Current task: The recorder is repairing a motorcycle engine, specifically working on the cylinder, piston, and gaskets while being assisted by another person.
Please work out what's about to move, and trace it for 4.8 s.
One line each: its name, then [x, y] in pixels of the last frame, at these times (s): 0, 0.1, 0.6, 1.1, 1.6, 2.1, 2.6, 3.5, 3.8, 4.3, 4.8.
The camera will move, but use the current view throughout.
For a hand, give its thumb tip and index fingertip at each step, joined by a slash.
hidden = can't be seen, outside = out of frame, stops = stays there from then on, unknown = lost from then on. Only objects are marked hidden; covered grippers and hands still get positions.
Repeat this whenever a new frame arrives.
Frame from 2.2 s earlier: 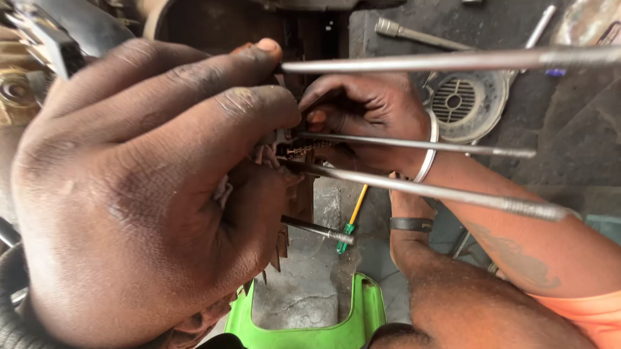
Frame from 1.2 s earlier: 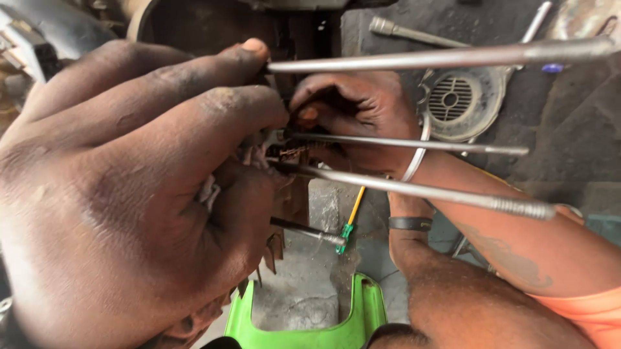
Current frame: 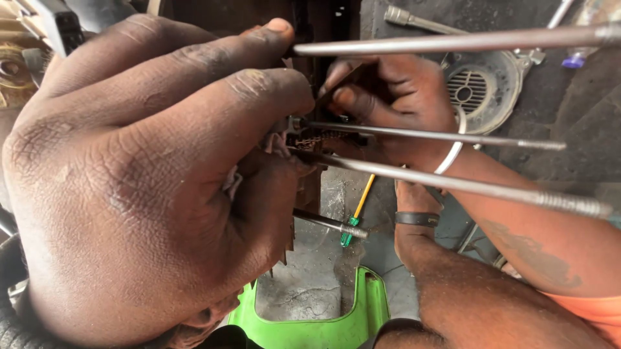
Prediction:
pink cloth rag: [236, 181] [238, 180] [232, 184] [223, 184] [227, 184] [226, 180] [226, 183] [223, 185] [228, 185] [227, 195] [225, 195]
thin metal scraper blade: [342, 83] [327, 95] [323, 91] [318, 92] [316, 109] [313, 112] [309, 117] [316, 112] [314, 103] [313, 114] [312, 113]
left hand: [269, 154]/[296, 85] [269, 149]/[301, 78] [256, 165]/[295, 87] [247, 158]/[298, 85] [253, 160]/[297, 90] [252, 157]/[294, 92] [249, 163]/[295, 93] [246, 167]/[292, 94] [251, 162]/[290, 96] [272, 158]/[290, 97] [270, 150]/[291, 94]
right hand: [336, 99]/[330, 83] [318, 113]/[319, 96] [322, 102]/[316, 87] [312, 101]/[312, 94] [307, 118]/[315, 106] [300, 127]/[309, 104] [310, 123]/[312, 102] [308, 124]/[310, 102] [320, 108]/[314, 97] [319, 119]/[317, 111] [318, 114]/[313, 105]

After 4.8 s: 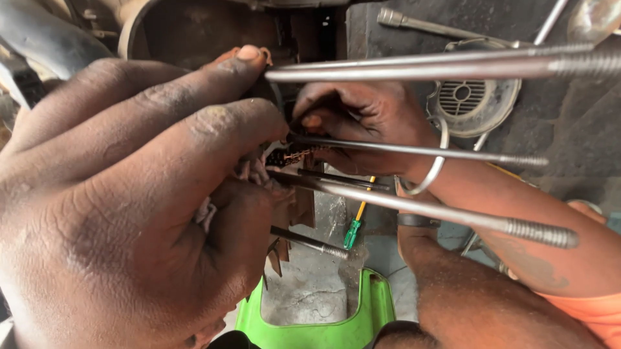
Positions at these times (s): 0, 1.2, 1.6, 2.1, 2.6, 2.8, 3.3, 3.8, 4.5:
pink cloth rag: [208, 211] [204, 209] [209, 213] [215, 206] [242, 229] [251, 305] outside outside outside
thin metal scraper blade: [302, 118] [313, 131] [320, 135] [326, 135] [469, 185] [533, 309] outside hidden hidden
left hand: [251, 163]/[265, 110] [233, 176]/[265, 108] [229, 186]/[265, 118] [247, 176]/[274, 113] [264, 235]/[254, 162] [210, 348]/outside outside outside outside
right hand: [308, 119]/[302, 111] [314, 149]/[313, 124] [318, 155]/[317, 129] [320, 152]/[327, 133] [499, 180]/[501, 166] [551, 330]/[510, 262] outside outside outside

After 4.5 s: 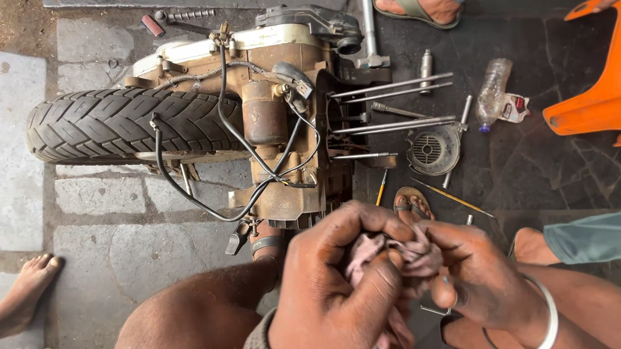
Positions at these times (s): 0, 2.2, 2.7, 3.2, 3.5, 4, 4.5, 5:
pink cloth rag: [393, 267] hidden hidden hidden hidden hidden hidden [333, 158]
thin metal scraper blade: hidden hidden hidden hidden hidden hidden [409, 228] [428, 177]

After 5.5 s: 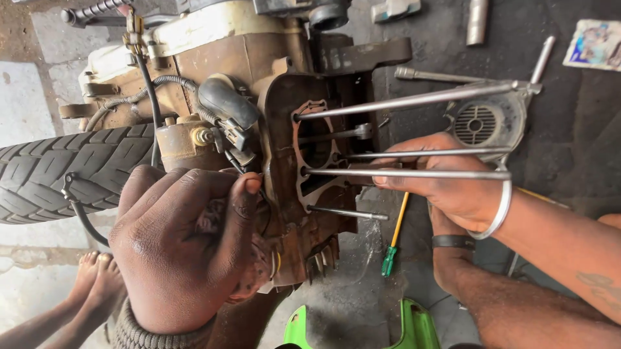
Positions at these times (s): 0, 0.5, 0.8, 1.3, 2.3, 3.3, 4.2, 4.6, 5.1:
pink cloth rag: [243, 252] [230, 237] [220, 232] [223, 196] [182, 178] stops
thin metal scraper blade: [361, 176] [370, 195] [373, 187] [387, 188] [402, 206] [406, 224] hidden hidden hidden
clear plastic bottle with purple cap: [559, 44] [559, 44] [559, 44] [559, 44] outside outside [294, 85] [357, 95] [359, 72]
left hand: [245, 180]/[237, 188] [206, 166]/[217, 167] [192, 162]/[206, 164] [245, 167]/[208, 150] [365, 110]/outside [339, 54]/outside [460, 170]/[425, 79] [499, 166]/[453, 42] [519, 131]/[463, 80]
right hand: [383, 182]/[372, 176] [375, 217]/[369, 202] [391, 196]/[388, 181] [399, 200]/[396, 183] [411, 214]/[403, 196] [410, 235]/[405, 215] [462, 203]/[452, 157] [601, 154]/[478, 160] [578, 197]/[495, 185]

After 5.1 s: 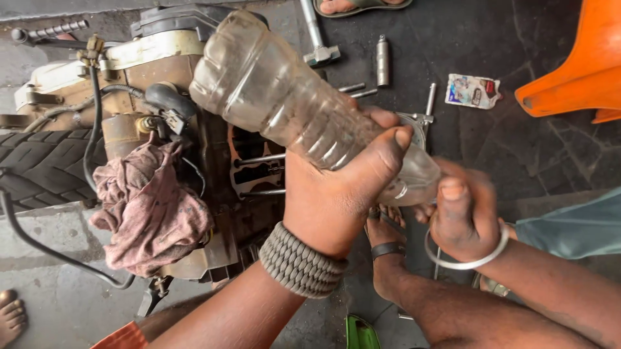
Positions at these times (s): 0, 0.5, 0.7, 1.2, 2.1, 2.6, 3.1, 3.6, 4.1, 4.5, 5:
clear plastic bottle with purple cap: [306, 111] [449, 78] [480, 82] [471, 107] [471, 107] hidden hidden hidden hidden hidden hidden
left hand: [402, 142]/[369, 112] [429, 194]/[386, 70] [331, 127]/[315, 92] [257, 156]/[231, 92] [261, 151]/[247, 109] [259, 152]/[244, 111] [264, 150]/[250, 108] [263, 145]/[252, 105] [261, 150]/[253, 109] [267, 147]/[257, 103] [267, 143]/[263, 99]
right hand: [453, 189]/[412, 192] [528, 120]/[480, 157] [500, 126]/[479, 146] [406, 178]/[396, 165] [302, 166]/[303, 158] [319, 155]/[314, 153] [317, 166]/[316, 165] [312, 159]/[311, 161] [304, 170]/[316, 176] [299, 167]/[306, 171] [300, 166]/[303, 168]

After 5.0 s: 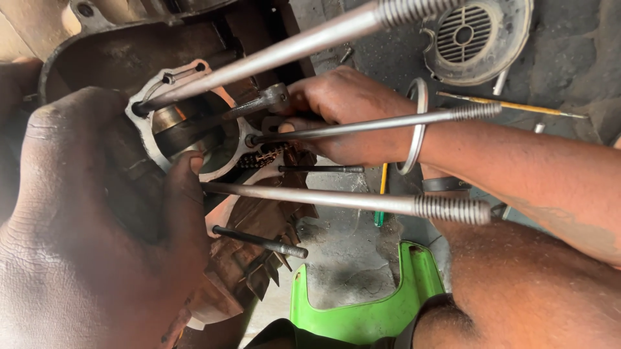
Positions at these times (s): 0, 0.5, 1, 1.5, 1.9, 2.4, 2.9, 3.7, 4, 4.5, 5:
thin metal scraper blade: [272, 126] [280, 121] [284, 135] [292, 144] [277, 140] [298, 154] [285, 150] [283, 154] [270, 165] [255, 169] hidden
left hand: [185, 162]/[114, 89] [184, 171]/[109, 101] [193, 183]/[119, 101] [194, 185]/[118, 104] [192, 179]/[116, 96] [186, 172]/[110, 95] [188, 174]/[113, 98] [180, 175]/[111, 95] [179, 173]/[110, 107] [173, 167]/[97, 101] [162, 180]/[98, 103]
right hand: [284, 130]/[292, 127] [298, 129]/[303, 120] [296, 140]/[281, 124] [306, 147]/[318, 145] [289, 141]/[300, 139] [315, 136]/[323, 152] [303, 136]/[333, 153] [294, 152]/[312, 171] [286, 157]/[298, 166] [266, 162]/[302, 160] [439, 199]/[426, 185]

